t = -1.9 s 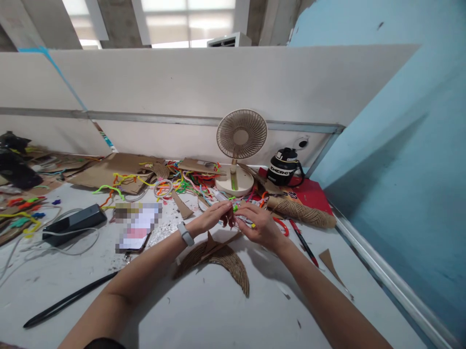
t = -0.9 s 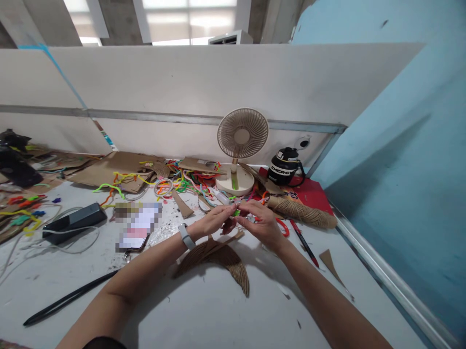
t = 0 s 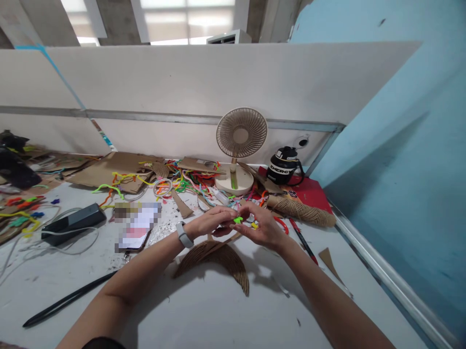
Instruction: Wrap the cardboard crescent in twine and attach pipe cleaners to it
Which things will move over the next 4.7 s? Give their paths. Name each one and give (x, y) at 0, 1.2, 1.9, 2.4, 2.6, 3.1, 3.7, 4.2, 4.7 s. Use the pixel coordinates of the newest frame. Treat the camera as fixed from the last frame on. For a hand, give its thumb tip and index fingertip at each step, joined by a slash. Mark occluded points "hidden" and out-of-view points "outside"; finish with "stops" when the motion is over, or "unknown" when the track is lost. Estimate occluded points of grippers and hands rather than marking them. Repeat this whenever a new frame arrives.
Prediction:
small green pipe cleaner flower: (238, 220) (242, 212) (244, 217) (241, 212) (238, 208) (238, 209) (243, 207) (243, 252) (248, 263)
thin pointed cardboard scrap: (213, 247) (213, 247) (213, 247) (213, 247) (213, 247) (213, 247) (213, 247) (219, 232) (213, 213)
left hand: (238, 214)/(227, 225) (243, 205)/(236, 222) (247, 209)/(237, 224) (239, 207)/(233, 222) (233, 199)/(231, 217) (238, 206)/(233, 213) (238, 212)/(232, 222) (216, 242)/(215, 234) (203, 216)/(208, 212)
right hand: (234, 225)/(239, 218) (238, 218)/(241, 215) (244, 217)/(241, 217) (246, 208)/(245, 217) (243, 206)/(242, 214) (238, 207)/(238, 214) (243, 206)/(247, 214) (243, 257)/(253, 254) (251, 270)/(253, 260)

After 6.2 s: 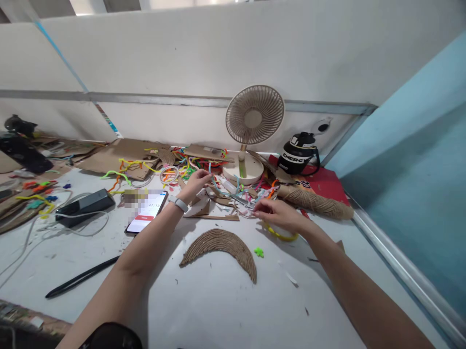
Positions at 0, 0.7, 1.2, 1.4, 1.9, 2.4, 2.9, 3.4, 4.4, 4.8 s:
light blue pipe cleaner: (210, 169) (219, 165) (290, 162) (300, 164) (280, 180) (289, 197) (274, 201) (275, 201) (260, 183) (273, 181)
left hand: (214, 175)/(210, 177) (206, 159)/(209, 165) (235, 176)/(233, 180) (241, 180)/(240, 192) (252, 199)/(247, 208) (256, 212)/(249, 214) (256, 198)/(249, 201) (257, 201)/(251, 205) (252, 200)/(246, 204) (253, 202)/(245, 205)
right hand: (254, 213)/(256, 214) (252, 205)/(252, 203) (279, 181)/(272, 190) (286, 180)/(277, 189) (277, 186)/(269, 196) (274, 189)/(264, 197) (269, 188)/(262, 196) (269, 190)/(261, 187) (254, 203)/(254, 199) (259, 200)/(257, 199)

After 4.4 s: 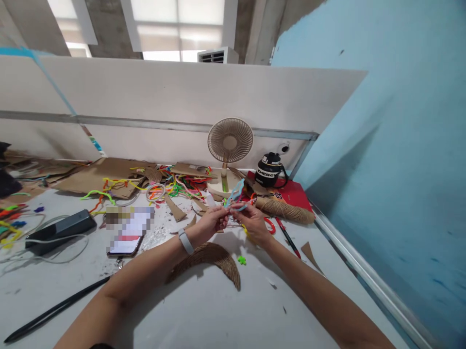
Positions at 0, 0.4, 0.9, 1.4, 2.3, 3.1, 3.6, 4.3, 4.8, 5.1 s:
light blue pipe cleaner: (237, 195) (247, 193) (242, 212) (247, 236) (252, 256) (236, 270) (236, 274) (225, 272) (245, 259) (252, 260)
left hand: (231, 210)/(227, 215) (232, 212)/(226, 215) (231, 227)/(222, 232) (230, 247)/(221, 254) (229, 260)/(225, 273) (223, 244)/(221, 252) (223, 242)/(221, 253) (220, 240)/(216, 252) (224, 256)/(220, 268) (227, 269)/(222, 281)
right hand: (233, 213)/(233, 209) (236, 209)/(236, 209) (232, 220)/(235, 230) (230, 237)/(228, 237) (227, 245)/(225, 245) (230, 253)/(225, 246) (230, 254)/(223, 247) (228, 260)/(222, 257) (226, 257)/(227, 259) (227, 256)/(229, 261)

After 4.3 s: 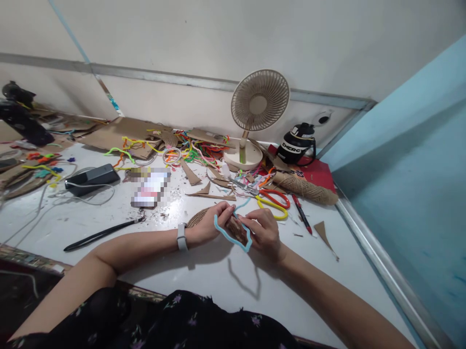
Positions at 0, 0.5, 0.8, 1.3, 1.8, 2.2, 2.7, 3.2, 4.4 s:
light blue pipe cleaner: (237, 234) (261, 225) (268, 227) (272, 207) (269, 212) (267, 220) (271, 232) (267, 238) (278, 231)
left hand: (237, 205)/(230, 216) (241, 219)/(234, 229) (242, 231)/(235, 240) (240, 212)/(238, 222) (241, 219)/(240, 228) (237, 213)/(238, 218) (238, 215)/(239, 221) (239, 214)/(235, 222) (245, 219)/(239, 230)
right hand: (242, 224)/(236, 220) (241, 221)/(241, 224) (242, 220)/(243, 225) (252, 205)/(250, 210) (247, 212)/(251, 216) (244, 215)/(247, 219) (244, 215)/(245, 220) (242, 221)/(244, 224) (248, 205)/(255, 219)

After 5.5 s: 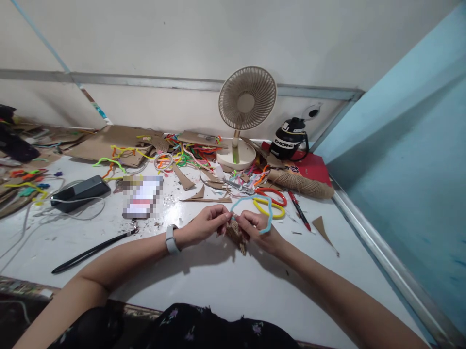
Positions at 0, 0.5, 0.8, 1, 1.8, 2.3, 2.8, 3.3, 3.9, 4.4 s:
light blue pipe cleaner: (257, 202) (257, 205) (253, 198) (245, 191) (270, 219) (269, 223) (252, 251) (259, 244) (261, 245) (268, 239)
left hand: (234, 214)/(227, 224) (235, 214)/(226, 225) (233, 209)/(225, 219) (227, 199)/(220, 209) (236, 216)/(234, 229) (239, 223)/(237, 231) (241, 227)/(235, 236) (232, 210)/(233, 223) (234, 215)/(222, 230) (231, 217)/(221, 233)
right hand: (234, 218)/(242, 231) (234, 226)/(229, 229) (239, 220)/(238, 223) (246, 213)/(242, 216) (243, 206)/(242, 212) (243, 209)/(240, 213) (237, 229)/(232, 227) (243, 226)/(236, 216) (237, 229)/(231, 223) (240, 224)/(234, 222)

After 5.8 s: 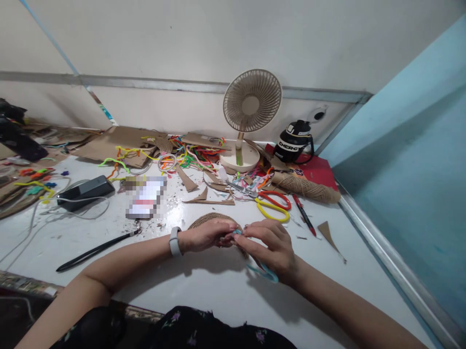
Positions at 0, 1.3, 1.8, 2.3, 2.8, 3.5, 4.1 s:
light blue pipe cleaner: (263, 268) (271, 226) (274, 220) (268, 241) (274, 227) (270, 238) (259, 249)
left hand: (238, 225)/(225, 236) (243, 235)/(233, 254) (246, 240)/(241, 257) (242, 240)/(238, 254) (246, 241)/(246, 251) (247, 243)/(246, 249) (238, 217)/(237, 222)
right hand: (242, 242)/(235, 240) (245, 221)/(248, 227) (248, 218)/(246, 222) (243, 228)/(243, 236) (245, 224)/(248, 229) (244, 231)/(243, 235) (248, 231)/(242, 230)

